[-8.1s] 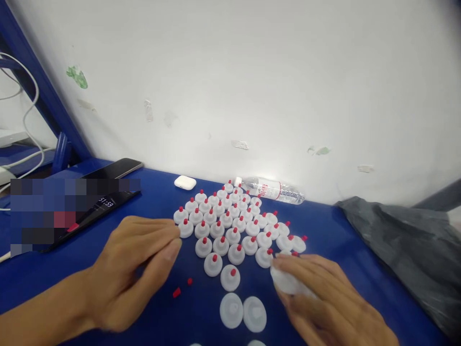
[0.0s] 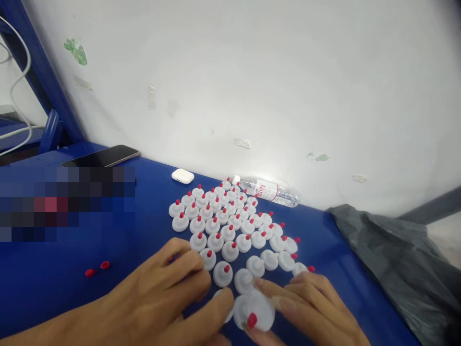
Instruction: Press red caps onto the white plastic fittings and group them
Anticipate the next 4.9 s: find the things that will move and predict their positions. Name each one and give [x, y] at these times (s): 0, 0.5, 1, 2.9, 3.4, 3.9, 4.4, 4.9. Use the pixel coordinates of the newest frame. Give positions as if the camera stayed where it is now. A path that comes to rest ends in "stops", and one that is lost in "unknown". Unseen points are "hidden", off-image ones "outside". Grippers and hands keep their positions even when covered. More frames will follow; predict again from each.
white plastic fitting: hidden hidden [280, 272] [266, 297] stops
white plastic fitting: [311, 297] [311, 297] [311, 297] hidden hidden [290, 272] [284, 288] [294, 303]

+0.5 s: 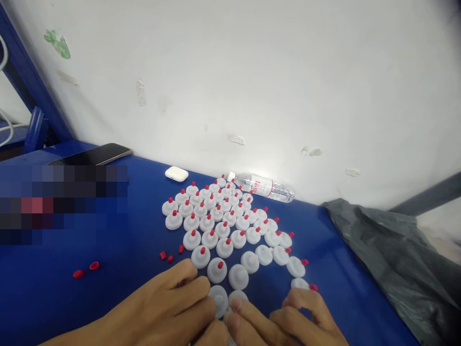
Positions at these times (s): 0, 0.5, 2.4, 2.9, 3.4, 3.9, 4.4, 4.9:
white plastic fitting: hidden [273, 267] [258, 292] stops
white plastic fitting: [300, 286] [300, 286] hidden hidden [283, 266] [278, 282] [287, 297] [287, 297]
white plastic fitting: [296, 266] [296, 266] [296, 266] [296, 266] [296, 267] [295, 267] [295, 267] [307, 244]

